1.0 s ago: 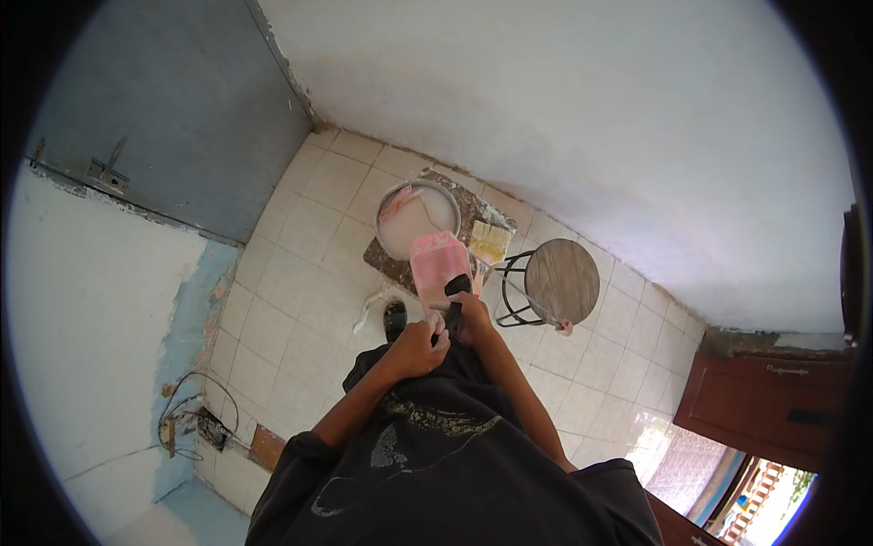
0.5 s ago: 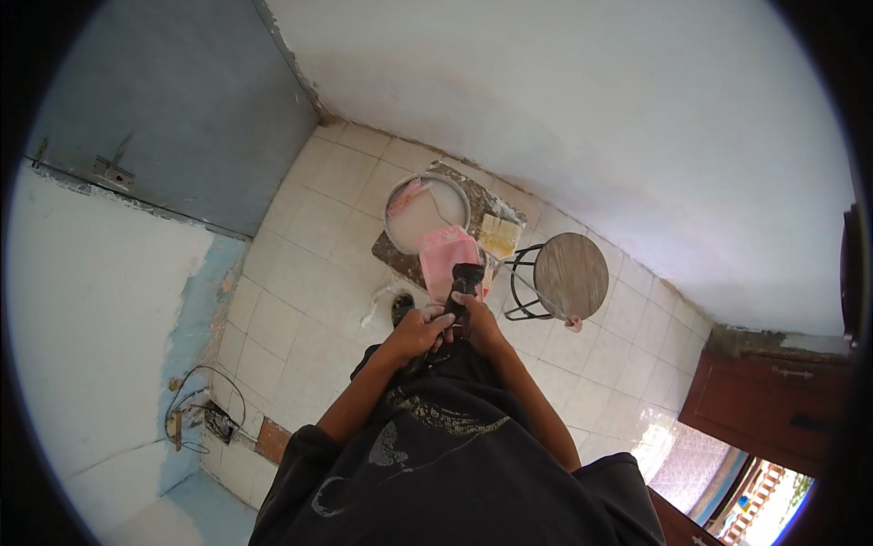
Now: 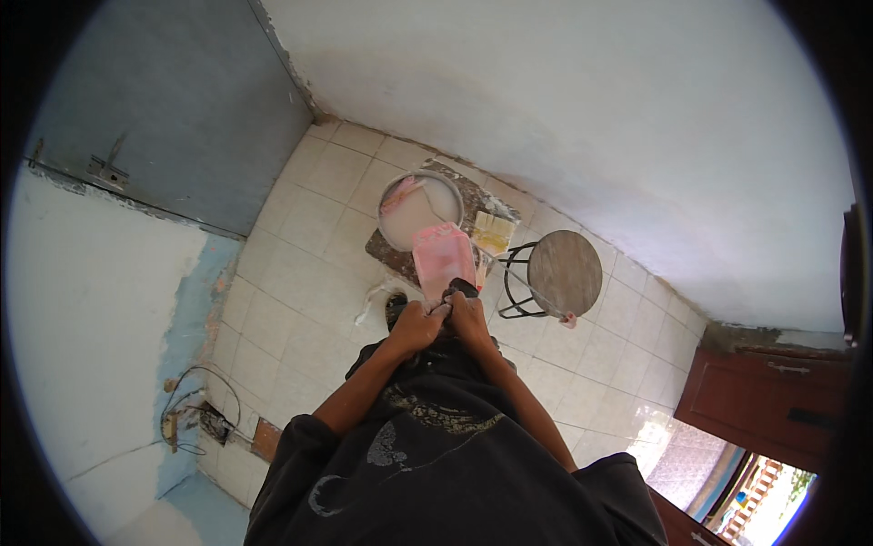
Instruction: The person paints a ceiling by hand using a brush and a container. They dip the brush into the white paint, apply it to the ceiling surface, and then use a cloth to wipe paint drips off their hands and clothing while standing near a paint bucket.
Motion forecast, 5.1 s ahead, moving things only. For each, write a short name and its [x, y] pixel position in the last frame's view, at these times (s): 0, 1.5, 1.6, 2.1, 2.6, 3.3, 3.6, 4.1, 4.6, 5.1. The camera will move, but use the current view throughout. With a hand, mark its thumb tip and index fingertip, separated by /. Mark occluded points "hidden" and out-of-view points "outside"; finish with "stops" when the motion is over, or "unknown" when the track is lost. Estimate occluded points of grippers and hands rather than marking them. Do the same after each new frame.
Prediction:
left hand: [448, 307]/[447, 322] [449, 314]/[445, 291] [448, 314]/[444, 284] [444, 317]/[449, 291] [442, 316]/[451, 292] [442, 326]/[443, 323] [440, 328]/[440, 326] [448, 307]/[457, 307] [448, 302]/[454, 300] [456, 322]/[444, 287]
right hand: [453, 296]/[446, 310] [444, 308]/[432, 319] [446, 307]/[431, 320] [448, 304]/[445, 318] [455, 290]/[451, 307] [460, 288]/[455, 304] [463, 285]/[458, 302] [451, 298]/[442, 311] [470, 315]/[466, 304] [472, 311]/[470, 312]

